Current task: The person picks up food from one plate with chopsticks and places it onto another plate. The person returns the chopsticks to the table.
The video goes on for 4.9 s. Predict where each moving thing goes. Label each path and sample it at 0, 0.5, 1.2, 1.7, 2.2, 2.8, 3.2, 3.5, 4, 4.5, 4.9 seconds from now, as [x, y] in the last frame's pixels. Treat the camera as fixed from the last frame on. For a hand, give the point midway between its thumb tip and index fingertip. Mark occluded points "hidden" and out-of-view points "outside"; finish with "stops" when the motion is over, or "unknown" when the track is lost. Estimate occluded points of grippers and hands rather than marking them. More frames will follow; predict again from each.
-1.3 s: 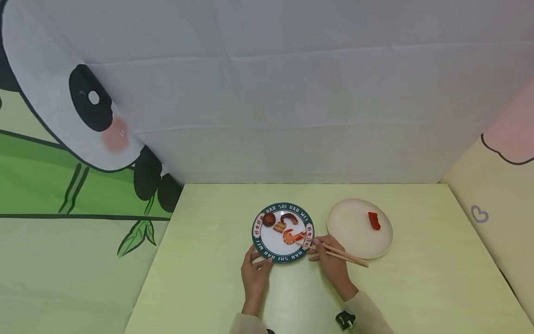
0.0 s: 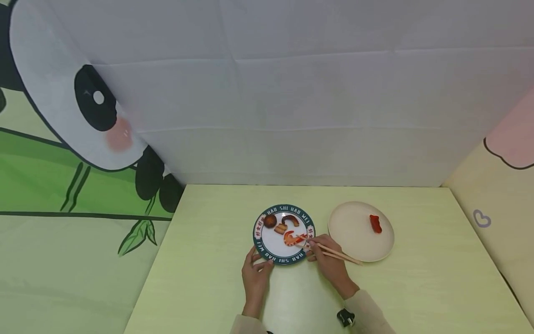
pair of wooden chopsticks: [326, 250] [326, 250] [323, 249] [322, 250] [324, 249] [327, 250] [330, 252] [331, 252] [333, 253] stops
right hand: [300, 241] [298, 241] [296, 242] [296, 241] [298, 241] [301, 242] [304, 242] [306, 242] [307, 243] stops

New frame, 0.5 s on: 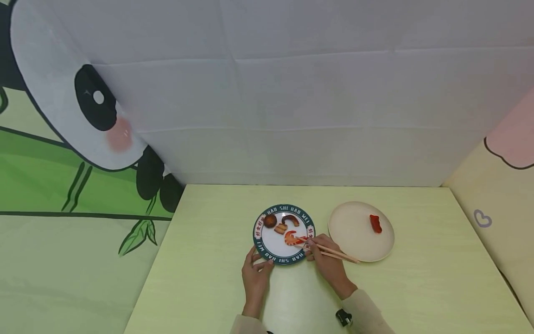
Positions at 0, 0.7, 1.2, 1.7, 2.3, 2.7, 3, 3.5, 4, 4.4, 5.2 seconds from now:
pair of wooden chopsticks: [326, 250] [324, 249] [322, 250] [324, 249] [327, 250] [330, 252] [331, 252] [334, 253] [336, 253] stops
right hand: [299, 241] [297, 242] [296, 241] [298, 240] [301, 242] [305, 242] [306, 242] [308, 243] [311, 242] stops

